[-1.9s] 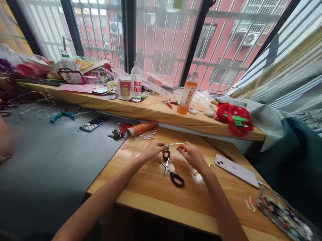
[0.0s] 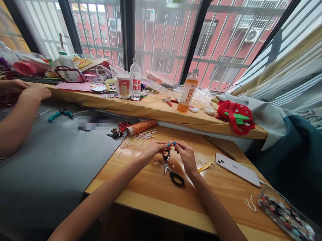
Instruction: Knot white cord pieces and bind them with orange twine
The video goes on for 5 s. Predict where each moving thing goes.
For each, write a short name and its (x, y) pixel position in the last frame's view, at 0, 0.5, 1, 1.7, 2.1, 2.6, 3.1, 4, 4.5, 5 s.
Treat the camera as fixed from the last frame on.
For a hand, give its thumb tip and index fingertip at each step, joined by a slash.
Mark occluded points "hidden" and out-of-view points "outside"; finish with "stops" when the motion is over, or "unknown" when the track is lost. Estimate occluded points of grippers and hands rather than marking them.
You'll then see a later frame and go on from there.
left hand: (171, 145)/(173, 146) (170, 145)/(170, 145) (168, 145)/(170, 144) (166, 144)/(170, 139) (167, 145)/(170, 144) (168, 147)/(172, 145) (168, 146)/(171, 143) (168, 147)/(170, 146) stops

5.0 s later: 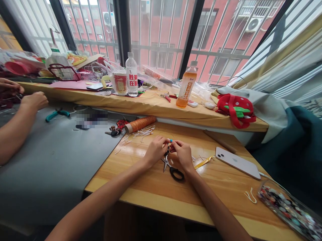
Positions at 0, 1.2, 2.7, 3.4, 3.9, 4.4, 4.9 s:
left hand: (167, 144)/(170, 144) (167, 141)/(170, 140) (168, 143)/(171, 145) (169, 150)/(173, 147) (168, 145)/(168, 146) (167, 144)/(170, 143) (163, 145)/(167, 144)

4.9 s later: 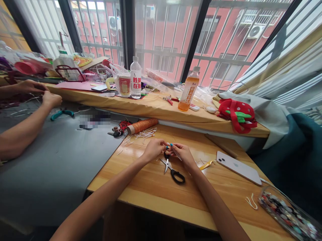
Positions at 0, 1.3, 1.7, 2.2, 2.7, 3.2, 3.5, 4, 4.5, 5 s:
left hand: (165, 147)/(168, 146) (167, 147)/(168, 146) (168, 142)/(168, 143) (165, 142)/(167, 145) (169, 145)/(171, 147) (172, 145)/(173, 148) (172, 143)/(171, 145) (172, 148)/(171, 138) (173, 150)/(171, 149) (171, 146)/(168, 148)
right hand: (170, 145)/(169, 146) (173, 143)/(173, 145) (171, 144)/(171, 146) (168, 149)/(164, 149) (169, 150)/(165, 151) (172, 145)/(170, 139) (173, 144)/(170, 143) (172, 144)/(171, 143) (173, 148)/(169, 146) (173, 145)/(169, 141)

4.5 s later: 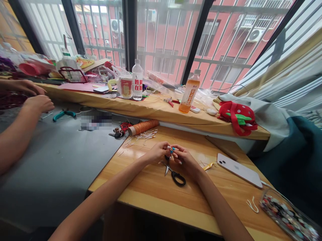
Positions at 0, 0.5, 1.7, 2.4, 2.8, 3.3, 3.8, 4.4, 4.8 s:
left hand: (174, 152)/(172, 151) (171, 148)/(169, 149) (171, 149)/(174, 152) (168, 146)/(170, 147) (165, 146)/(166, 149) (169, 147)/(169, 147) stops

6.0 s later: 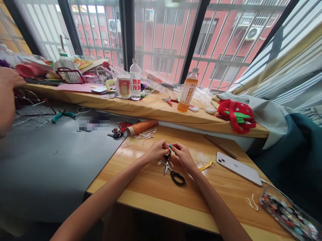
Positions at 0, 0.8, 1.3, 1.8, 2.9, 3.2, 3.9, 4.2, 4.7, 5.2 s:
short white cord piece: (170, 148) (175, 144) stops
left hand: (168, 150)/(167, 151) (169, 147)/(170, 148) (168, 146)/(172, 147) (167, 146)/(169, 148) (175, 148)/(173, 149) (176, 147)/(173, 148) (170, 138)/(173, 147) (172, 145)/(173, 146) (171, 147)/(173, 147) (168, 148)/(169, 148)
right hand: (170, 146)/(169, 147) (175, 145)/(173, 144) (173, 144)/(173, 145) (173, 145)/(173, 145) (174, 144)/(176, 148) stops

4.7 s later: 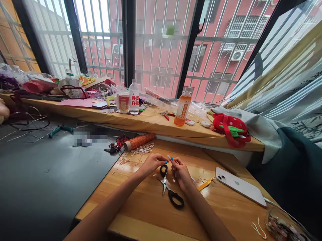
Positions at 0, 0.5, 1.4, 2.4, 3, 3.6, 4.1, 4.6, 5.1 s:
left hand: (167, 163)/(170, 163) (165, 164)/(166, 164) (167, 163)/(164, 162) (169, 166)/(168, 163) (165, 163)/(165, 162) (167, 162)/(165, 162) (164, 159)/(166, 157) (162, 157)/(163, 158) (167, 160)/(168, 165)

